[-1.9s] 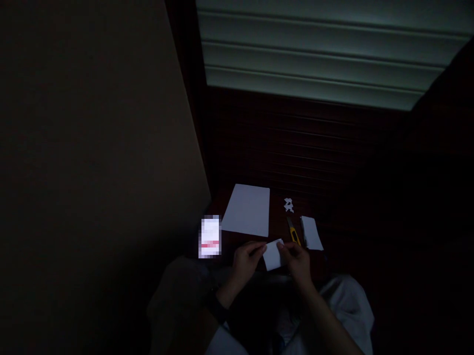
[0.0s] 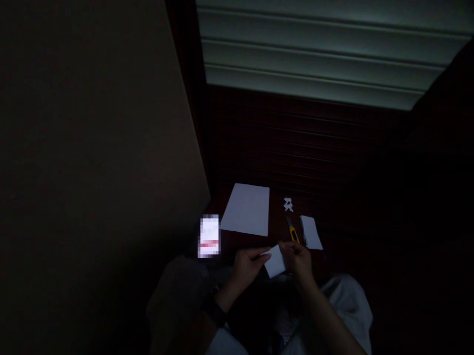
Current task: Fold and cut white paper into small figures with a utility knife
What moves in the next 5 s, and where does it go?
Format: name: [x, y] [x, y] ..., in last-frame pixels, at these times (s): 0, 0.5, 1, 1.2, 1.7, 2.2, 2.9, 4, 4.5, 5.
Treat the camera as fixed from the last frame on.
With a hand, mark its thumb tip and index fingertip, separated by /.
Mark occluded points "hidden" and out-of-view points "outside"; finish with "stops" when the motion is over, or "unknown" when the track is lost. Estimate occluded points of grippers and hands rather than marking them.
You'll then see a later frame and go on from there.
small folded white paper: [274, 261] [275, 261] [270, 254] [270, 252] [271, 253] [268, 260] [269, 272] [267, 263] [268, 261] [267, 259]
left hand: [269, 255]/[271, 248] [271, 256]/[273, 247] [263, 250]/[264, 242] [264, 250]/[265, 242] [264, 249]/[265, 242] [268, 245]/[270, 238] [268, 251]/[270, 250] [261, 247]/[265, 245] stops
right hand: [282, 244]/[282, 248] [282, 244]/[282, 248] [279, 248]/[277, 250] [279, 246]/[278, 249] [279, 245]/[278, 248] [275, 249]/[276, 252] [274, 255]/[277, 261] [278, 251]/[279, 254] [278, 248]/[278, 253] [277, 250]/[280, 263]

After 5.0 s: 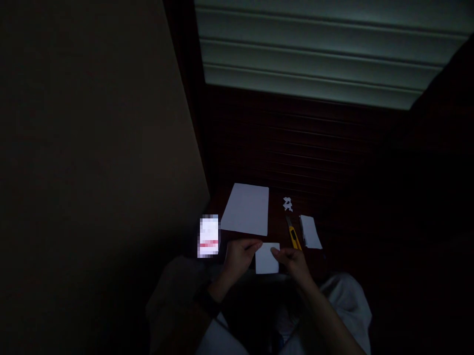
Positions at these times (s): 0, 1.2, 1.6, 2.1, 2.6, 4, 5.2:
small folded white paper: [267, 258] [259, 266] [262, 274] [257, 268] [264, 266] [283, 265] [273, 267]
left hand: [261, 243]/[263, 243] [263, 239]/[258, 249] [269, 245]/[263, 255] [265, 241]/[257, 250] [266, 239]/[263, 248] [263, 253]/[264, 255] [268, 251]/[268, 259]
right hand: [276, 249]/[279, 262] [276, 262]/[278, 277] [273, 254]/[271, 261] [274, 261]/[271, 269] [276, 253]/[272, 253] [284, 246]/[284, 253] [279, 250]/[278, 258]

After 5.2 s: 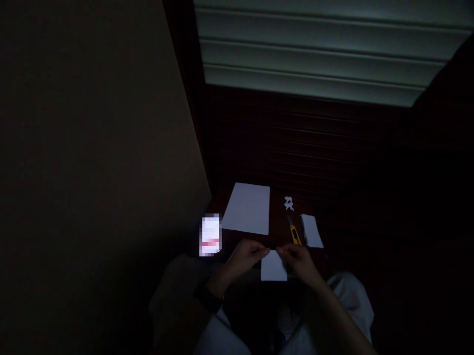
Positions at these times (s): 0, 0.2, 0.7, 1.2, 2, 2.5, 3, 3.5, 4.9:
small folded white paper: [273, 266] [273, 264] [275, 258] [275, 264] [270, 249] [270, 248] [264, 252] [262, 249] [261, 248]
left hand: [269, 250]/[268, 258] [266, 250]/[268, 253] [266, 248]/[270, 251] [270, 257]/[272, 261] [261, 245]/[265, 245] [271, 258]/[266, 247] [259, 244]/[258, 244] [258, 244]/[257, 247] [254, 246]/[257, 246]
right hand: [280, 249]/[279, 257] [281, 248]/[281, 256] [285, 244]/[283, 251] [277, 245]/[277, 249] [273, 270]/[269, 259] [276, 248]/[278, 253] [271, 247]/[271, 248] [270, 247]/[268, 252] [273, 246]/[270, 247]

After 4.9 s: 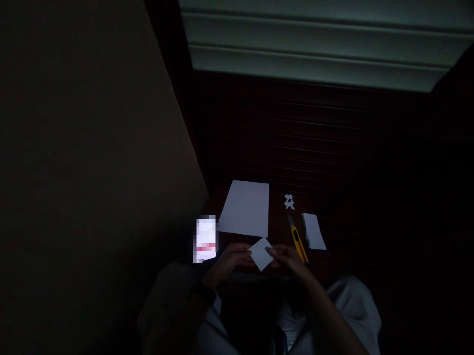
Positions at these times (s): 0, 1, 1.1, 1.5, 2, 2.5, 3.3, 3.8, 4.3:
small folded white paper: [261, 253] [265, 273] [263, 272] [261, 268] [260, 273] [254, 256] [260, 247] [262, 251] [263, 268]
left hand: [252, 252]/[256, 251] [261, 258]/[262, 262] [260, 255]/[261, 261] [258, 249]/[258, 254] [259, 251]/[256, 259] [249, 241]/[248, 248] [254, 249]/[253, 249] [254, 249]/[256, 252] [258, 255]/[260, 261]
right hand: [274, 251]/[270, 251] [265, 254]/[265, 256] [265, 255]/[265, 257] [268, 254]/[267, 256] [266, 257]/[264, 262] [275, 250]/[270, 253] [268, 252]/[267, 258] [270, 251]/[270, 255] [267, 257]/[268, 262]

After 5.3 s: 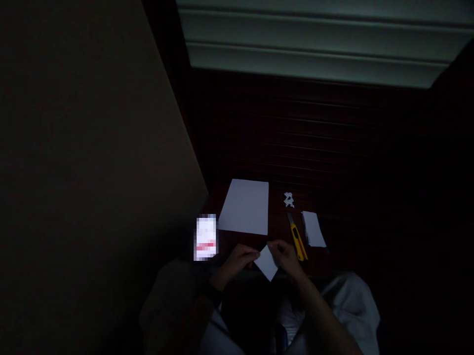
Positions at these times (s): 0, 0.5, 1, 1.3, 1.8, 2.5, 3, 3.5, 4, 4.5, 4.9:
small folded white paper: [267, 262] [269, 258] [265, 264] [263, 268] [255, 255] [257, 256] [257, 257] [259, 252] [255, 252] [261, 252] [260, 253]
left hand: [260, 254]/[260, 263] [255, 252]/[258, 259] [263, 254]/[261, 260] [262, 249]/[261, 257] [250, 239]/[251, 245] [252, 241]/[253, 248] [252, 241]/[253, 248] [251, 239]/[254, 246] [251, 247]/[253, 242] [256, 248]/[258, 241] [254, 245]/[257, 243]
right hand: [271, 244]/[269, 249] [277, 240]/[275, 244] [269, 248]/[269, 254] [269, 252]/[268, 258] [274, 247]/[273, 254] [274, 242]/[271, 252] [272, 245]/[269, 249] [264, 257]/[263, 254] [266, 253]/[264, 257] [276, 242]/[276, 252] [275, 243]/[274, 250]

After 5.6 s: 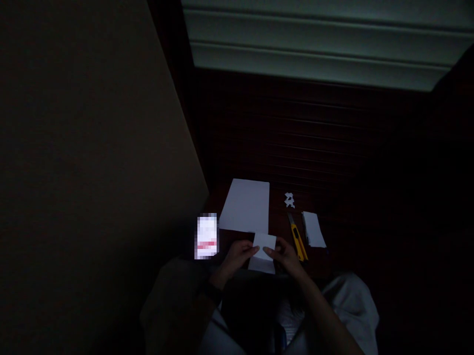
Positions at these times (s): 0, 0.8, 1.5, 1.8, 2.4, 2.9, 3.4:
left hand: [259, 248]/[259, 251] [257, 248]/[256, 250] [257, 254]/[259, 247] [255, 243]/[256, 242] [257, 248]/[257, 240] [259, 255]/[258, 255] [256, 255]/[261, 253]
right hand: [269, 250]/[269, 242] [270, 251]/[270, 255] [274, 252]/[268, 248] [274, 251]/[268, 247] [270, 253]/[266, 244] [271, 254]/[266, 254] [277, 256]/[270, 256]

